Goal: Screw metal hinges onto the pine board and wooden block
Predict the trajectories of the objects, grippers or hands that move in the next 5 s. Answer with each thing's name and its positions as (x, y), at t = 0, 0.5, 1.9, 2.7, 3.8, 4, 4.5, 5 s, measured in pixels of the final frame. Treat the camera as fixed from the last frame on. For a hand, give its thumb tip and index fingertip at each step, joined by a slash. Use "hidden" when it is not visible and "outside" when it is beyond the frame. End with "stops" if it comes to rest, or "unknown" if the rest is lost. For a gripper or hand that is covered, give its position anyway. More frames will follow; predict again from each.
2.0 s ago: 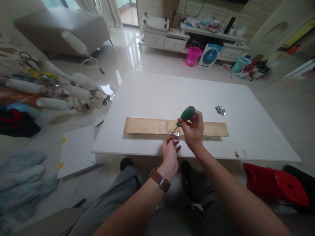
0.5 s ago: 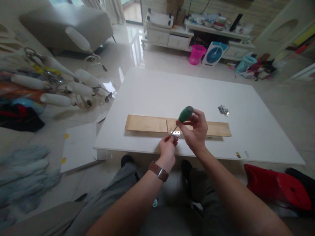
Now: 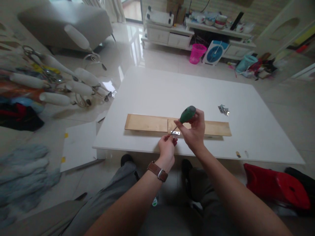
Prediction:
right hand: (175, 121)/(187, 110) (175, 121)/(187, 110) (178, 122)/(189, 109) (176, 121)/(190, 110) (178, 120)/(192, 109) stops

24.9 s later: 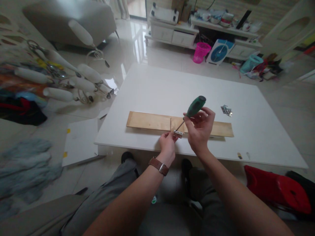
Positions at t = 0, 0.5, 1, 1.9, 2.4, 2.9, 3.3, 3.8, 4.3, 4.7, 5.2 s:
green-handled screwdriver: (192, 110) (192, 111) (192, 110) (194, 111) (198, 116) (196, 112) stops

